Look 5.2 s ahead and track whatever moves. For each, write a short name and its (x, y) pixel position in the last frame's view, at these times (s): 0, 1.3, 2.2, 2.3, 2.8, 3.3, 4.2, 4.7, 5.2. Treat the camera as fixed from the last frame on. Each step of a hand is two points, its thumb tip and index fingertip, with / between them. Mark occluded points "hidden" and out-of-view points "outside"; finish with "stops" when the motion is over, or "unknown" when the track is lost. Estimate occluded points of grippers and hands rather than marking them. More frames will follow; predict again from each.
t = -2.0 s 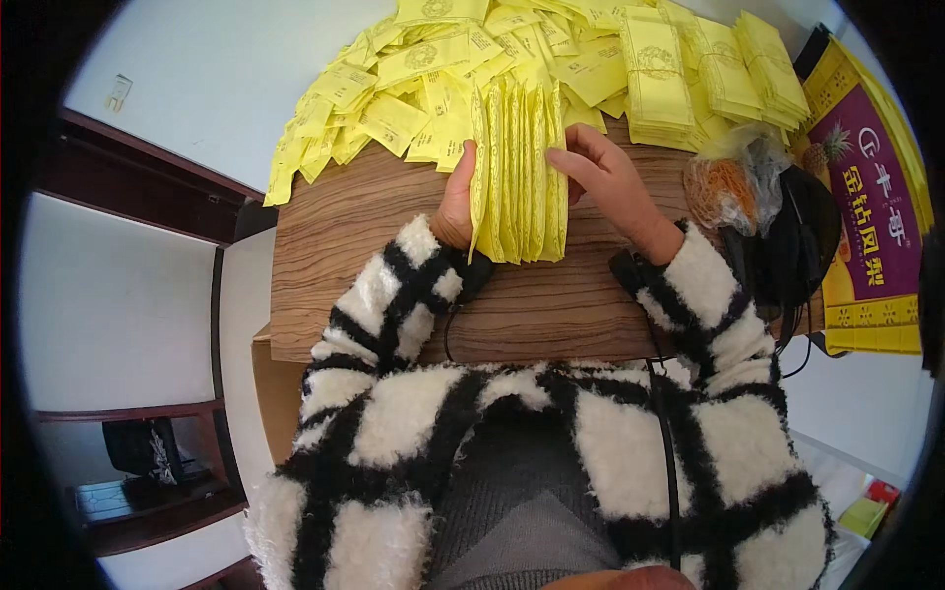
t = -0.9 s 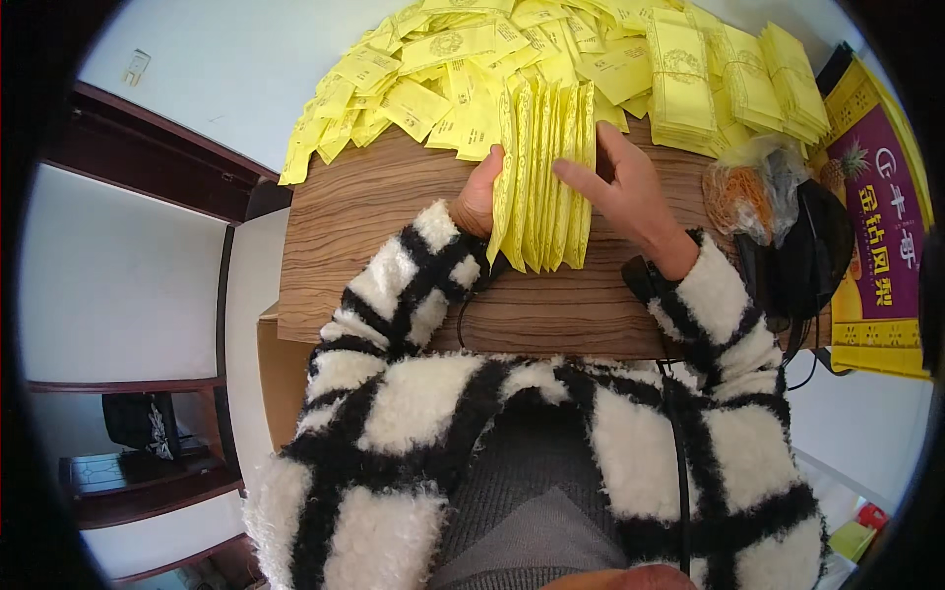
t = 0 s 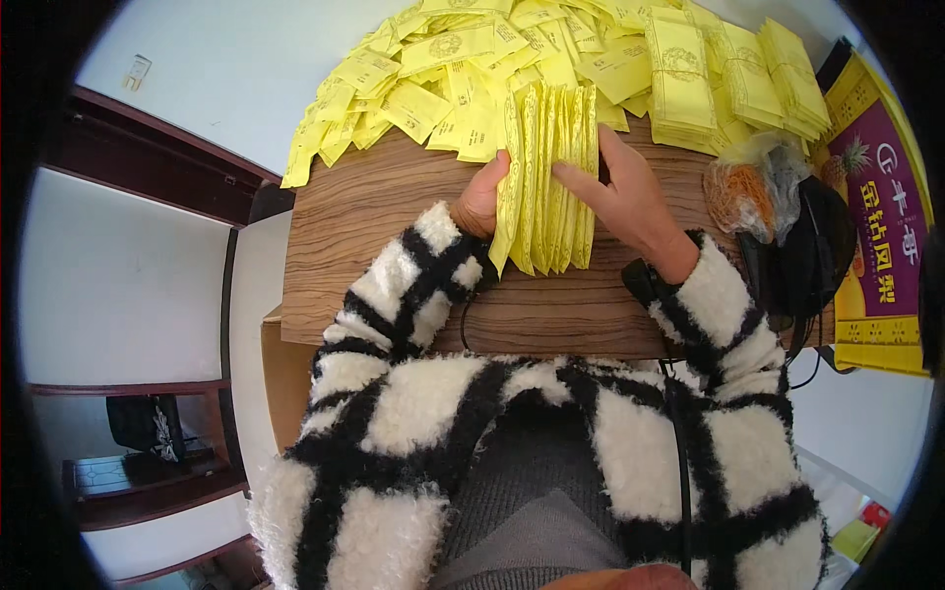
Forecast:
stack of yellow paper packets: (546, 177) (423, 142) (452, 143) (452, 143) (487, 152) (532, 183) (546, 163) stops
single yellow paper packet: hidden (549, 93) (570, 101) (564, 109) (570, 169) (583, 182) hidden hidden hidden
left hand: (491, 143)/(549, 136) (369, 129)/(411, 101) (405, 122)/(447, 100) (404, 122)/(446, 99) (443, 130)/(493, 117) (510, 162)/(539, 148) (567, 200)/(508, 114) (571, 209)/(526, 124) (572, 207)/(539, 126)
right hand: (557, 169)/(572, 137) (560, 126)/(579, 107) (597, 110)/(603, 97) (603, 116)/(600, 104) (604, 144)/(588, 144) (584, 149)/(579, 137) (594, 119)/(541, 114) (612, 113)/(549, 109) (607, 106)/(543, 99)

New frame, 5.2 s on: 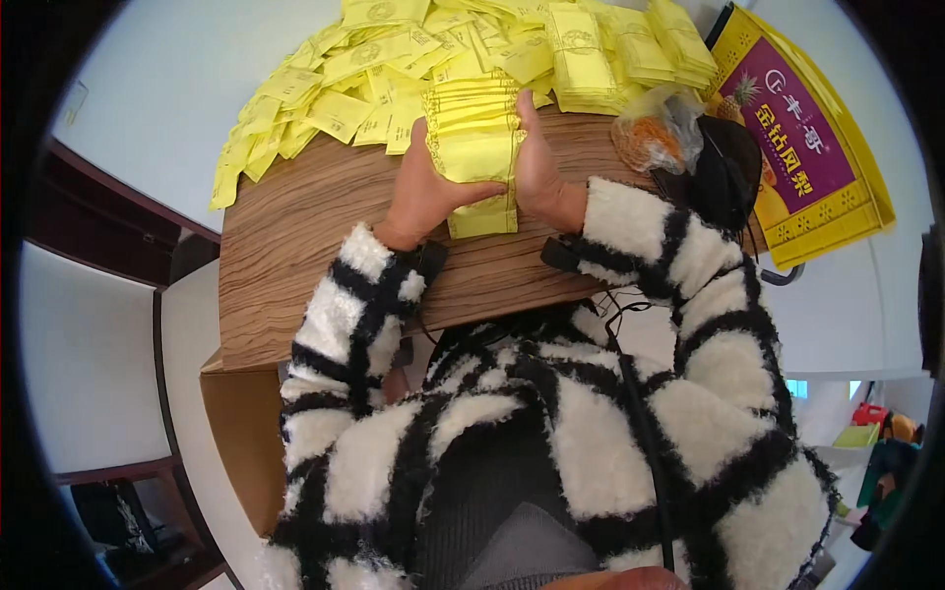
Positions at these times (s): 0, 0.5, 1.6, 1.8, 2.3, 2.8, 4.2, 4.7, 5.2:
stack of yellow paper packets: (475, 150) (461, 148) (451, 147) (449, 146) (440, 143) (437, 151) (471, 173) (468, 155) (455, 155)
thin orange rubber band: hidden hidden hidden hidden (613, 117) (501, 129) hidden (542, 130) hidden
right hand: (521, 88)/(459, 94) (514, 94)/(465, 100) (632, 132)/(629, 127) (636, 133)/(633, 129) (618, 110)/(616, 115) (512, 117)/(506, 120) (523, 203)/(506, 197) (537, 169)/(520, 82) (478, 168)/(429, 69)

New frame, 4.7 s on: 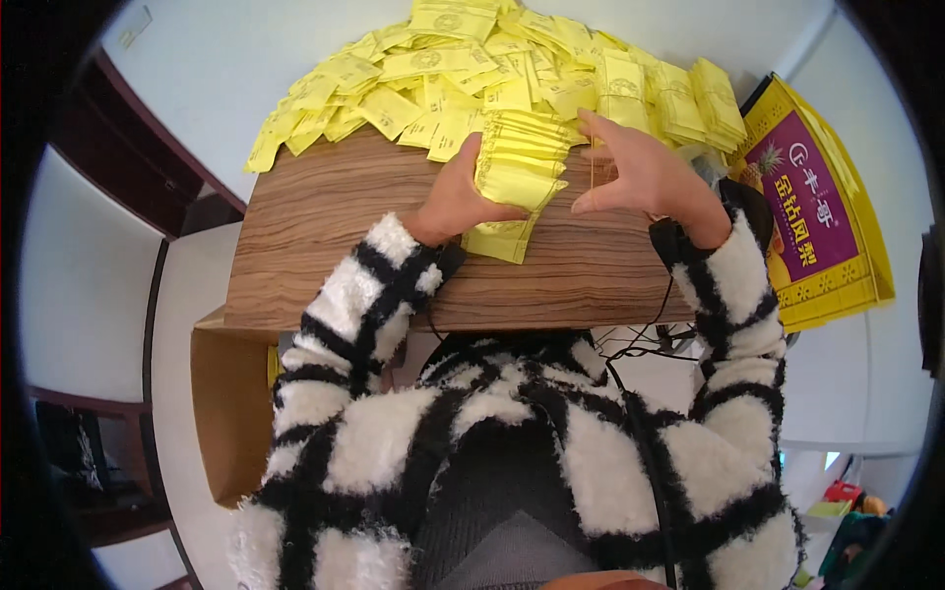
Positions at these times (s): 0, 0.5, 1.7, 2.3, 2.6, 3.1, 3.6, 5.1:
stack of yellow paper packets: (517, 177) (505, 175) (506, 185) (511, 187) (512, 190) (517, 199) (514, 200) (503, 168)
thin orange rubber band: (594, 168) hidden hidden hidden hidden (494, 171) (494, 187) (515, 174)
left hand: (526, 210)/(505, 135) (530, 207)/(503, 133) (515, 221)/(483, 150) (523, 204)/(499, 130) (529, 214)/(530, 165) (492, 175)/(472, 164) (482, 194)/(480, 195) (569, 244)/(552, 224)
right hand: (581, 206)/(582, 117) (524, 192)/(498, 85) (514, 199)/(499, 135) (525, 193)/(506, 137) (525, 194)/(511, 160) (529, 195)/(515, 142) (527, 201)/(524, 145) (513, 163)/(521, 143)

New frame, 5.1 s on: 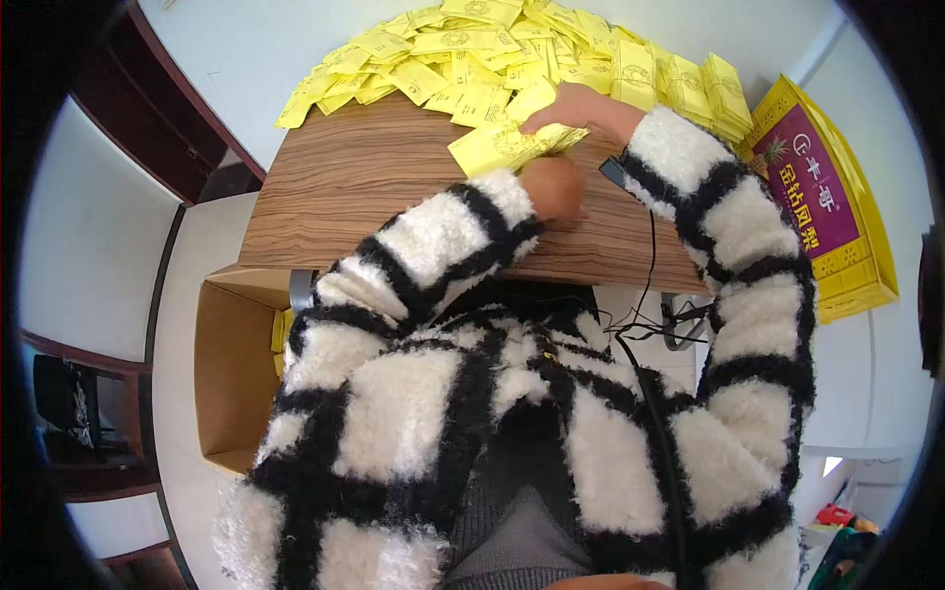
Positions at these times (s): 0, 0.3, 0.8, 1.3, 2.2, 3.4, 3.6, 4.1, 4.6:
stack of yellow paper packets: (517, 136) (526, 128) (551, 153) (560, 160) (565, 165) (569, 141) (561, 124) (554, 115) (539, 105)
thin orange rubber band: (529, 142) (538, 134) (557, 147) (569, 156) (575, 163) (569, 141) (567, 123) (556, 108) (548, 85)
left hand: (582, 213)/(564, 193) (553, 210)/(531, 190) (552, 156)/(539, 90) (536, 185)/(536, 138) (537, 189)/(540, 137) (554, 177)/(551, 122) (565, 155)/(553, 109) (569, 130)/(560, 107) (517, 100)/(536, 101)
right hand: (528, 130)/(534, 112) (534, 122)/(546, 114) (569, 155)/(576, 116) (582, 173)/(592, 123) (584, 186)/(575, 133) (585, 162)/(588, 93) (593, 120)/(624, 75) (591, 109)/(617, 59) (584, 93)/(584, 86)

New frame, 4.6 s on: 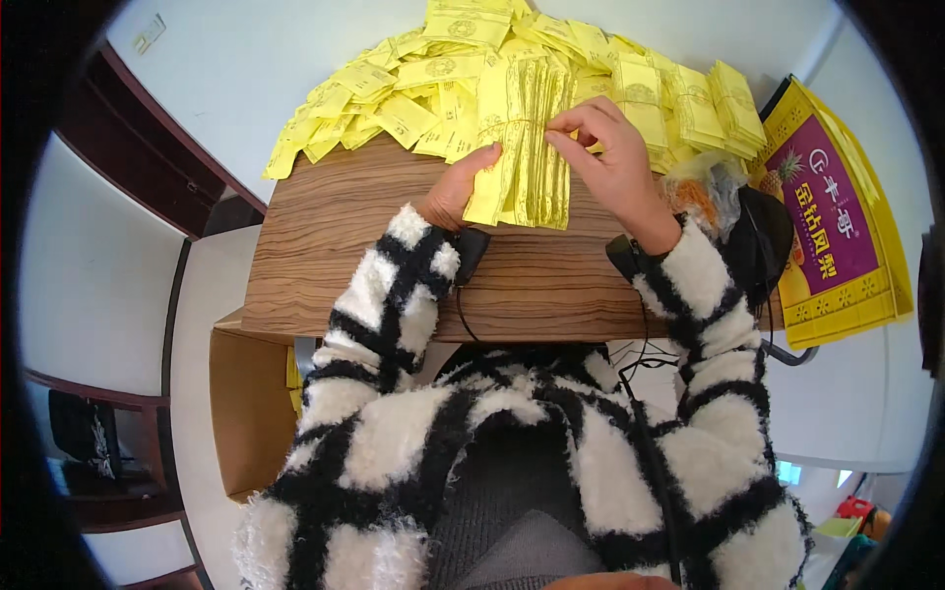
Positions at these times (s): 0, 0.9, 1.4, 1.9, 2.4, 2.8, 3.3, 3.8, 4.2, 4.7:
stack of yellow paper packets: (521, 142) (525, 159) (515, 149) (515, 154) (525, 194) stops
thin orange rubber band: (526, 124) (531, 153) (516, 142) (512, 156) (525, 191) (530, 193) (533, 191) (529, 190) (528, 194) (533, 187)
left hand: (495, 142)/(521, 134) (515, 163)/(535, 152) (476, 153)/(519, 141) (526, 168)/(505, 124) (506, 219)/(512, 159) (498, 220)/(510, 158) (486, 217)/(494, 156) (492, 216)/(500, 157) (489, 212)/(494, 155) (503, 212)/(506, 156)
right hand: (560, 134)/(560, 126) (560, 157)/(564, 154) (578, 133)/(572, 132) (605, 123)/(597, 111) (546, 206)/(547, 129) (541, 225)/(530, 157) (535, 221)/(534, 162) (528, 224)/(514, 154) (556, 225)/(542, 153) (525, 216)/(530, 163)

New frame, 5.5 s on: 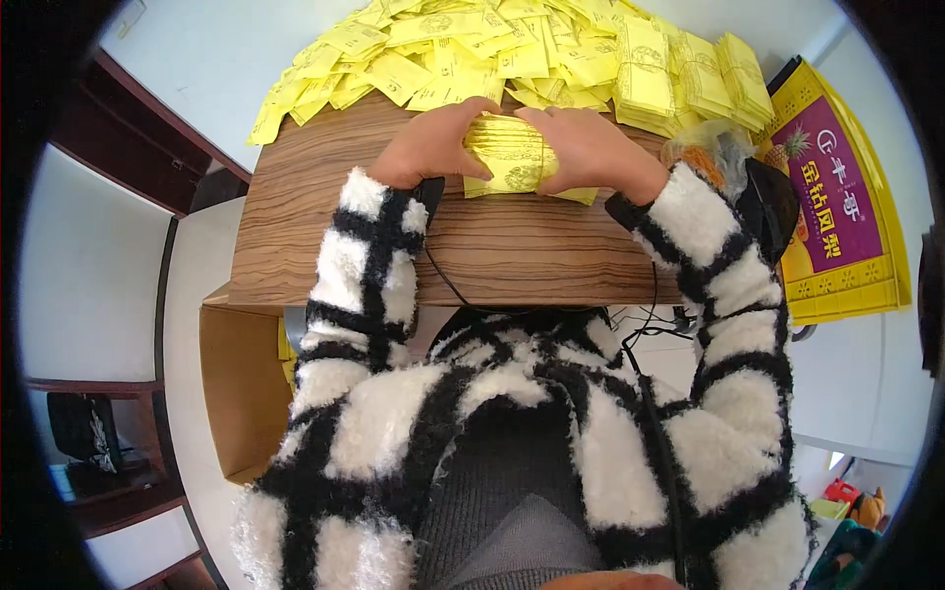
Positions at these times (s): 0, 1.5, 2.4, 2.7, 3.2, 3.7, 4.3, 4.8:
stack of yellow paper packets: (523, 155) (564, 164) (619, 109) (729, 54) (779, 59) (773, 69) (778, 82) (785, 79)
thin orange rubber band: (542, 152) hidden hidden (728, 49) (757, 57) (772, 62) (778, 77) (785, 74)
left hand: (486, 175)/(498, 108) (488, 112)/(479, 72) (471, 115)/(467, 87) (471, 128)/(469, 100) (477, 142)/(477, 116) (479, 146)/(479, 121) (481, 139)/(480, 118) (493, 105)/(495, 85)
right hand: (545, 187)/(523, 115) (557, 190)/(557, 138) (591, 140)/(599, 85) (703, 55)/(694, 52) (770, 48)/(761, 59) (771, 54)/(786, 63) (792, 59)/(790, 57) (613, 89)/(608, 75)

